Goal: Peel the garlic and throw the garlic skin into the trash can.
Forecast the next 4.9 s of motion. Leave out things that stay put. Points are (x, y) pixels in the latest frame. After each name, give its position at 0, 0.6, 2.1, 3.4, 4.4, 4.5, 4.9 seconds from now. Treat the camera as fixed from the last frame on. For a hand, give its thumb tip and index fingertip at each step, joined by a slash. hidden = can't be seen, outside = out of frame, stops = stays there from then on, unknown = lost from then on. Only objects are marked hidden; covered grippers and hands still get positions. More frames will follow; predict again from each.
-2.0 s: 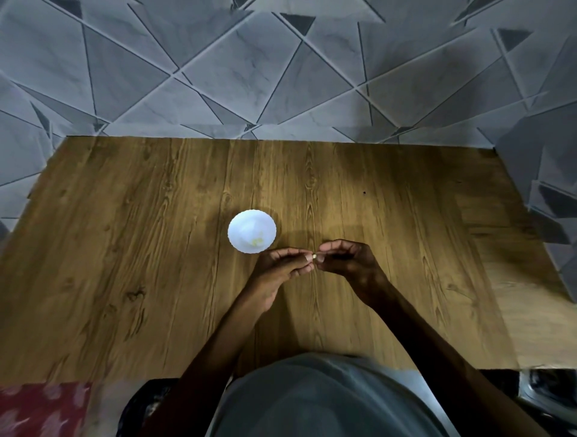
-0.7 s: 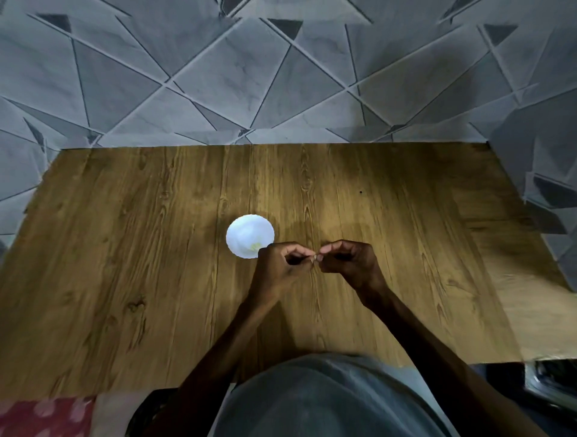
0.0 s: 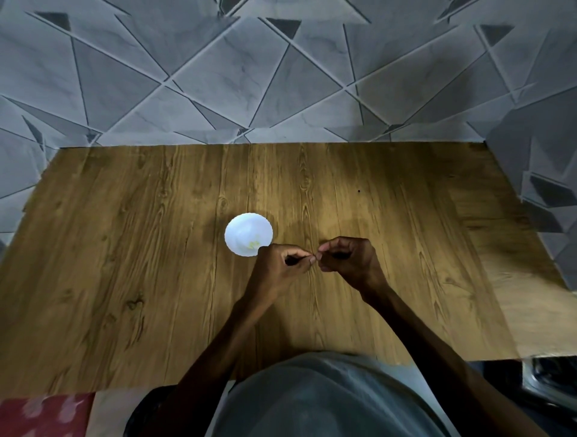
left hand: (313, 258)/(314, 255) (309, 255)/(311, 253) (313, 256)/(313, 251) (313, 252)/(316, 253) (301, 254)/(309, 252) stops

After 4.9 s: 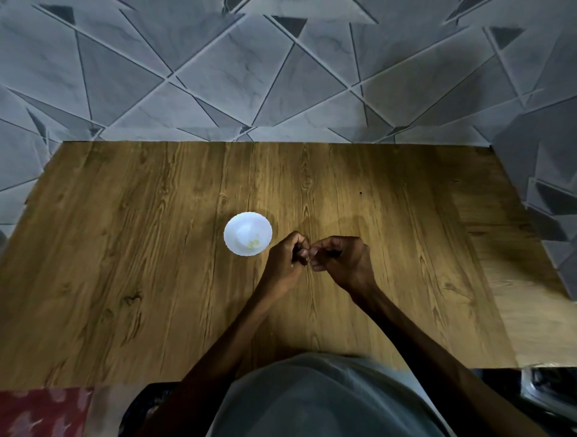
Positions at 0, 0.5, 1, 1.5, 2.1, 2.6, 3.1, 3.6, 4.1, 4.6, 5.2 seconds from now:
small garlic clove: (308, 255) (308, 259) (309, 259) (308, 260) (310, 258) (316, 265) (313, 269) (315, 268) (318, 270) hidden hidden
left hand: (300, 257)/(304, 255) (298, 262)/(307, 257) (300, 259)/(307, 257) (302, 259)/(305, 259) (304, 255)/(306, 260) (297, 278)/(303, 274) (309, 269)/(310, 264) (306, 272)/(308, 269) (290, 273)/(293, 271) (270, 276)/(277, 258) (271, 264)/(273, 257)
right hand: (315, 251)/(313, 252) (315, 256)/(312, 254) (314, 257)/(307, 256) (315, 258)/(310, 258) (315, 258)/(309, 257) (325, 267)/(320, 266) (317, 272)/(315, 269) (317, 269)/(322, 261) (324, 269)/(322, 266) (321, 265)/(312, 263) (302, 282)/(302, 280)

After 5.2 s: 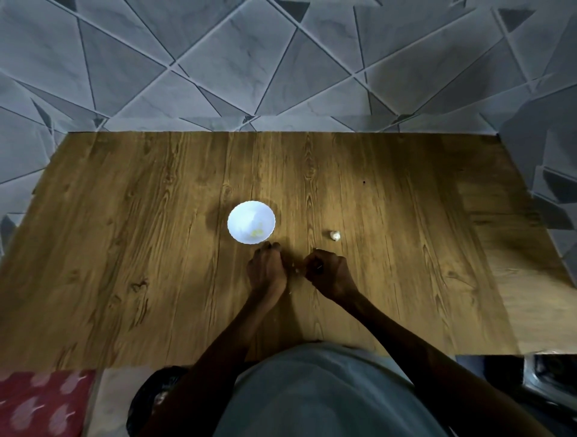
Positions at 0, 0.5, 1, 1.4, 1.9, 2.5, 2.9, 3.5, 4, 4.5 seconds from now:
bits of garlic skin: (296, 268) (296, 268) (276, 285) (262, 291) (241, 301) (208, 340) (161, 357) (141, 370) (146, 373) (141, 379)
left hand: (274, 253)/(277, 246) (248, 272)/(258, 266) (233, 289)/(238, 279) (245, 282)/(251, 275) (254, 274)/(259, 269) (210, 303)/(217, 297) (199, 304)/(206, 301) (208, 305)/(215, 306) stops
right hand: (305, 270)/(305, 268) (313, 280)/(307, 262) (296, 304)/(287, 286) (295, 314)/(286, 302) (294, 269)/(284, 268) (291, 309)/(284, 303) (287, 324)/(277, 309) (300, 317)/(285, 296) (276, 333)/(270, 321) (278, 325)/(272, 318)

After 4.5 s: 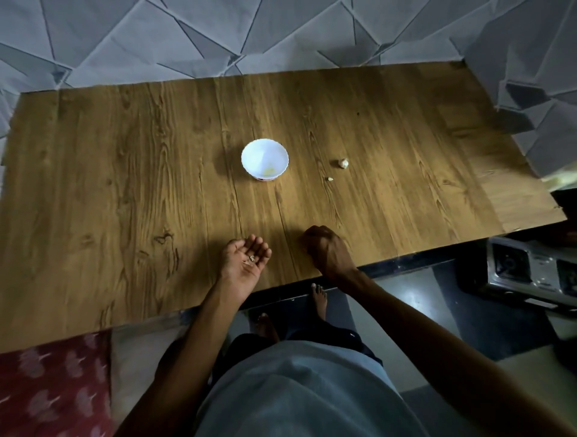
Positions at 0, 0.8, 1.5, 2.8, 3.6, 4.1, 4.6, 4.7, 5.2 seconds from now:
bits of garlic skin: (250, 259) (253, 262) (255, 265) (288, 247) hidden hidden hidden hidden hidden
left hand: (247, 241)/(256, 237) (261, 243)/(271, 235) (247, 250)/(255, 240) (256, 254)/(263, 243) (167, 401)/(165, 391) (173, 397)/(185, 381) (152, 406)/(162, 392) (147, 417)/(154, 404) (186, 351)/(191, 344)
right hand: (311, 246)/(303, 243) (266, 258)/(256, 260) (308, 251)/(303, 249) (297, 251)/(290, 250) (183, 386)/(173, 395) (186, 376)/(189, 370) (168, 382)/(171, 378) (150, 395)/(157, 391) (209, 331)/(197, 332)

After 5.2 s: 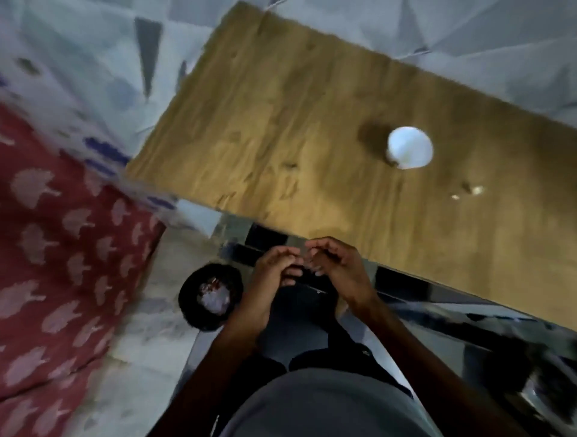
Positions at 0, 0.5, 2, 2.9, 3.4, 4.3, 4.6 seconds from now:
left hand: (290, 258)/(300, 255) (449, 220)/(456, 218) (461, 163)/(464, 166) (468, 189)/(461, 185) (472, 186)/(466, 184) (481, 191)/(482, 187) (457, 203)/(460, 197)
right hand: (315, 254)/(305, 249) (491, 228)/(484, 220) (485, 187)/(482, 184) (475, 189)/(475, 183) (474, 188)/(473, 183) (493, 187)/(492, 186) (474, 212)/(471, 211)

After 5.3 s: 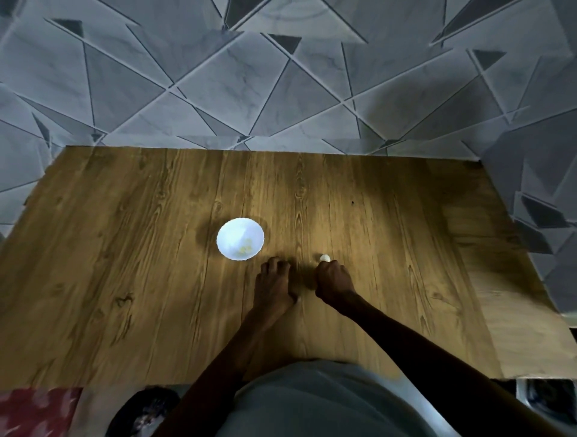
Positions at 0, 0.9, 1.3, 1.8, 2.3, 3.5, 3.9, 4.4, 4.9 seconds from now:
left hand: (300, 295)/(288, 261) (291, 283)/(296, 283) (291, 290)/(295, 287) (294, 291)/(297, 287) (294, 288)/(297, 288) (299, 288)/(301, 282) (301, 287)/(302, 281) (298, 290)/(301, 282) (289, 293)/(295, 283)
right hand: (320, 279)/(320, 263) (305, 283)/(302, 281) (306, 285)/(304, 287) (309, 287)/(308, 286) (307, 286)/(308, 279) (307, 285)/(309, 281) (310, 287)/(309, 282) (310, 285)/(304, 279) (302, 285)/(301, 281)

